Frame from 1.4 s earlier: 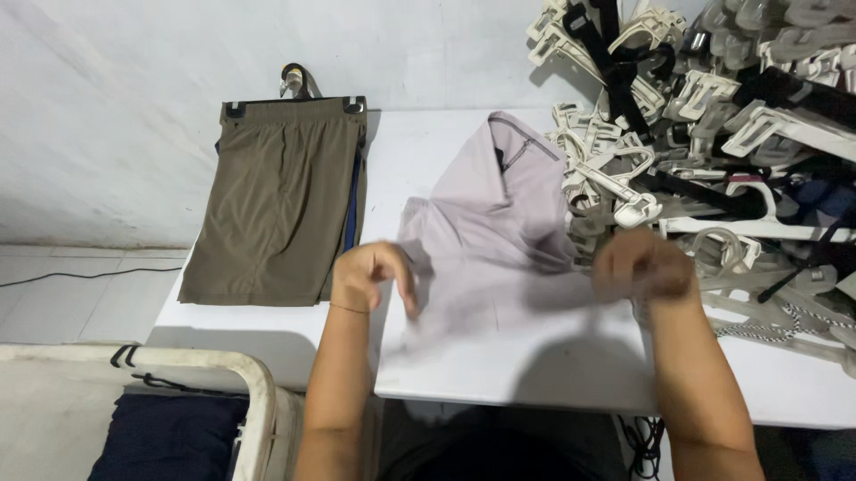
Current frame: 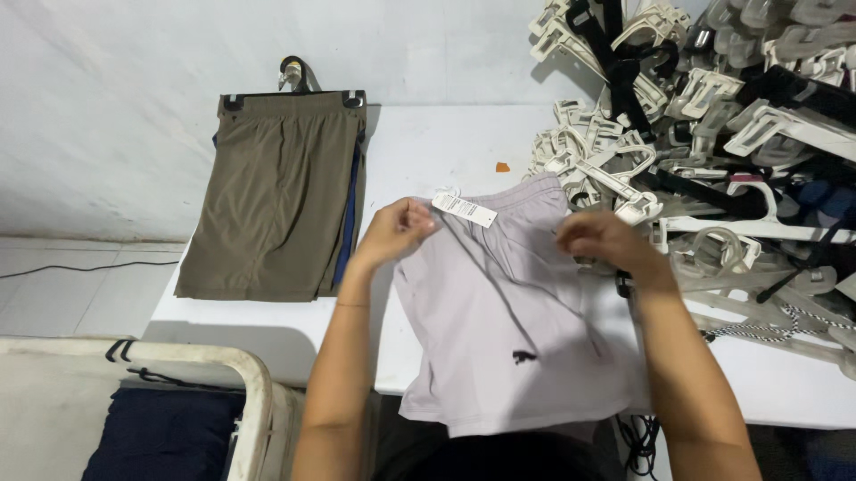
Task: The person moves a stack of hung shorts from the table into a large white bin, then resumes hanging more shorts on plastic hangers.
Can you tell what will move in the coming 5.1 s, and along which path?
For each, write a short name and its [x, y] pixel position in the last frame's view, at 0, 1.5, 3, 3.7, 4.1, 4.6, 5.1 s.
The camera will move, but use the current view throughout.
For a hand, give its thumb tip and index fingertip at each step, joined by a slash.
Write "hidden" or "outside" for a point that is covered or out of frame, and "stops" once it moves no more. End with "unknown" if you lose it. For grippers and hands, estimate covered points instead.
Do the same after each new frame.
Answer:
lilac Puma shorts: [515, 310] [496, 301] [506, 272] [490, 280] [479, 277] [478, 284] [482, 287]
left hand: [437, 226]/[428, 215] [420, 216]/[380, 201] [409, 258]/[414, 254] [386, 238]/[390, 241] [399, 219]/[392, 230] [388, 199]/[382, 194] [519, 333]/[542, 287]
right hand: [567, 249]/[556, 241] [539, 221]/[565, 224] [597, 220]/[600, 215] [427, 342]/[426, 343] [412, 432]/[403, 431] [530, 411]/[519, 371] [571, 418]/[570, 420]

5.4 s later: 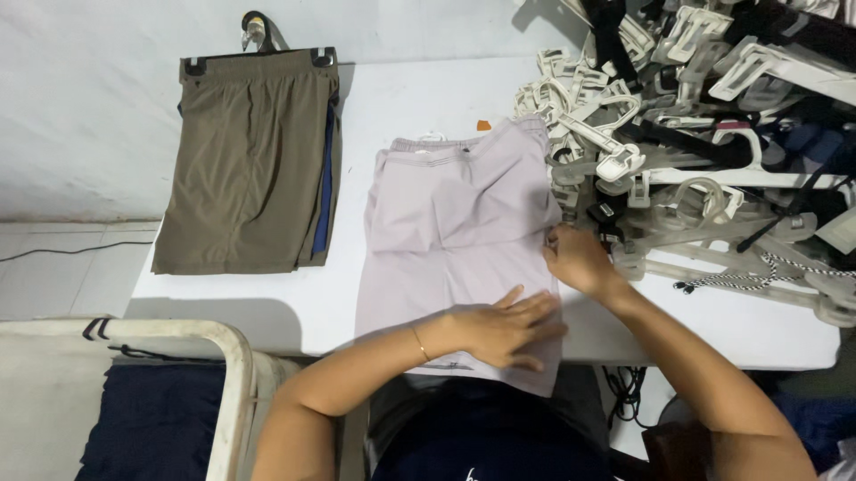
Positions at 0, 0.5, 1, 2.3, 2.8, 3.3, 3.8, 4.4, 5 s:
lilac Puma shorts: [461, 251] [466, 258] [465, 262] [503, 241] [483, 254] [468, 253] [452, 237] [457, 255] [459, 255]
left hand: [542, 374]/[564, 331] [396, 156]/[364, 152] [343, 313]/[372, 284] [549, 92]/[515, 90] [412, 149]/[382, 176] [381, 134]/[364, 149] [373, 134]/[371, 141] [434, 172]/[412, 155] [557, 346]/[568, 293]
right hand: [541, 247]/[549, 241] [544, 169]/[559, 159] [588, 330]/[561, 313] [584, 407]/[584, 397] [571, 293]/[594, 306] [494, 321]/[500, 305] [363, 345]/[359, 348] [474, 243]/[492, 204] [503, 137]/[527, 140]

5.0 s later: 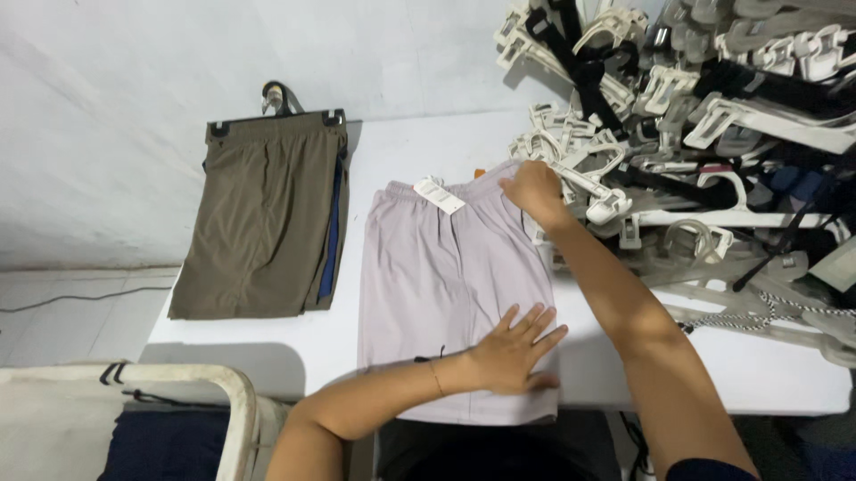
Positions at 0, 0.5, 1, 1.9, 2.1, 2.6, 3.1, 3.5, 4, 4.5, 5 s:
lilac Puma shorts: [459, 294] [457, 289] [462, 307] [465, 322] [469, 340] [473, 326] [469, 329] [467, 325] [465, 328] [465, 323] [470, 320]
left hand: [556, 383]/[565, 329] [573, 415]/[571, 405] [409, 176]/[381, 165] [382, 255]/[383, 243] [392, 342]/[405, 322] [409, 347]/[417, 299] [400, 277]/[406, 280] [413, 297]/[423, 290] [410, 295]/[416, 293] [408, 276]/[418, 253] [408, 275]/[428, 269]
right hand: [498, 182]/[521, 184] [518, 164]/[516, 157] [500, 178]/[502, 165] [533, 252]/[537, 231] [570, 331]/[546, 334] [562, 308]/[531, 296] [449, 293]/[445, 292] [441, 310]/[459, 275] [467, 254]/[472, 265] [476, 282]/[479, 282] [480, 260]/[479, 260]

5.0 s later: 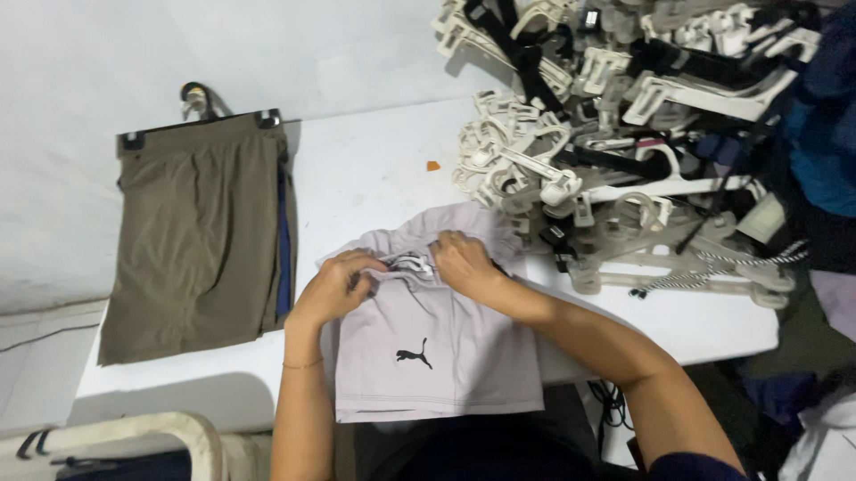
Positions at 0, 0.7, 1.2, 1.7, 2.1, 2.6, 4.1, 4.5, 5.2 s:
translucent plastic clip hanger: [645, 238] [645, 238] [642, 245] [624, 225] [454, 227] [419, 234] [437, 250] [439, 244] [443, 240]
small metal spring clip: hidden hidden hidden hidden hidden [367, 255] [380, 256] [381, 252] [394, 208]
left hand: [368, 278]/[387, 270] [508, 257]/[520, 242] [598, 275]/[592, 255] [570, 251]/[566, 231] [399, 241]/[392, 223] [374, 266]/[370, 242] [385, 273]/[377, 242] [383, 270]/[369, 240] [361, 317]/[360, 258]
right hand: [439, 253]/[437, 253] [596, 226]/[586, 206] [676, 250]/[674, 224] [647, 228]/[651, 211] [483, 233]/[488, 215] [442, 239]/[436, 202] [386, 263]/[391, 249] [384, 267]/[384, 246] [391, 248]/[384, 229]

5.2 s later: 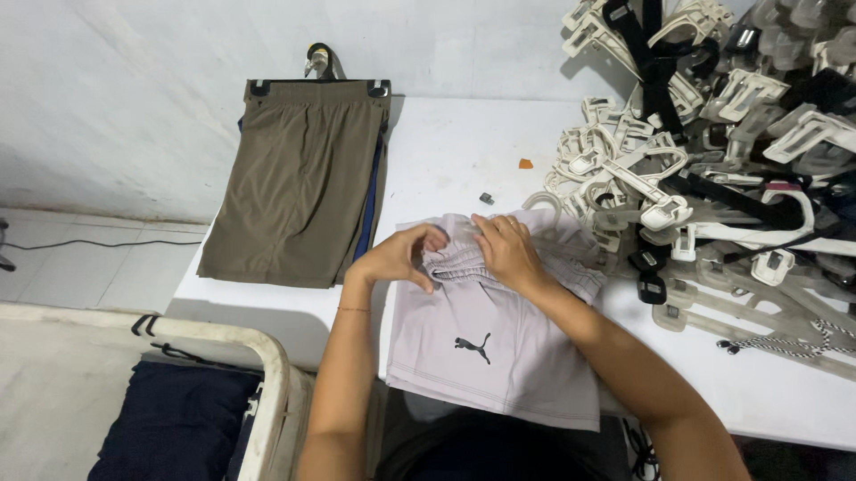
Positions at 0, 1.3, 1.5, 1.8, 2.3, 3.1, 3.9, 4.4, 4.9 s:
translucent plastic clip hanger: [535, 240] [519, 256] [519, 251] [513, 252] [505, 253] [509, 243] [506, 235] stops
left hand: [434, 295]/[445, 239] [443, 255]/[445, 235] [443, 252]/[442, 238] [442, 251]/[439, 240] [442, 246]/[444, 228] [436, 239]/[438, 226] [438, 235]/[434, 226] [441, 240]/[440, 226] [437, 234]/[436, 228]
right hand: [476, 237]/[473, 217] [465, 240]/[458, 239] [475, 225]/[464, 216] [467, 222]/[470, 226] [476, 208]/[477, 196] [572, 287]/[579, 286] [564, 326]/[572, 263] [589, 247]/[602, 242] [457, 247]/[469, 228]

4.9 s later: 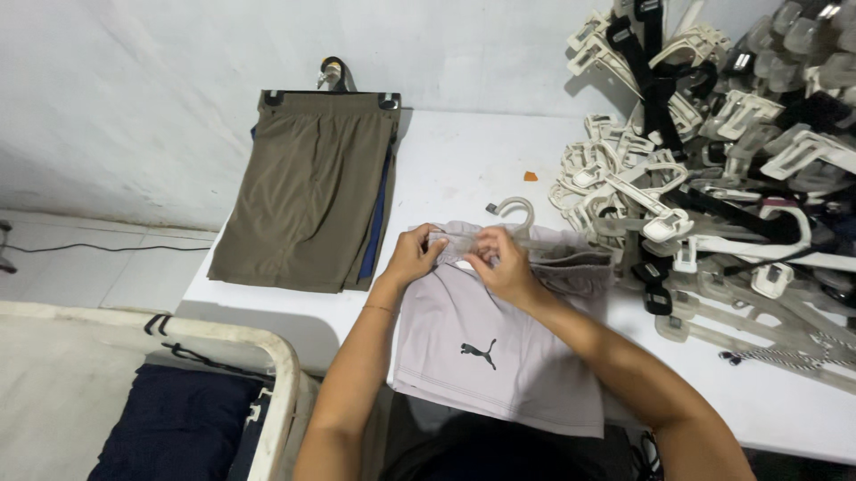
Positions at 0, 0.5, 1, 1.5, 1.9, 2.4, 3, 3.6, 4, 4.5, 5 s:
small metal spring clip: [492, 208] [492, 208] [492, 208] [492, 208] [492, 208] [527, 148] [439, 235] [440, 235] [442, 237] hidden hidden
right hand: [466, 254]/[478, 236] [447, 251]/[450, 251] [437, 257]/[449, 247] [444, 251]/[444, 238] [508, 193]/[499, 181] [510, 162]/[519, 147] [447, 239]/[441, 229] [448, 235]/[444, 227] [450, 243]/[442, 226] [447, 251]/[442, 228] [448, 250]/[445, 233]

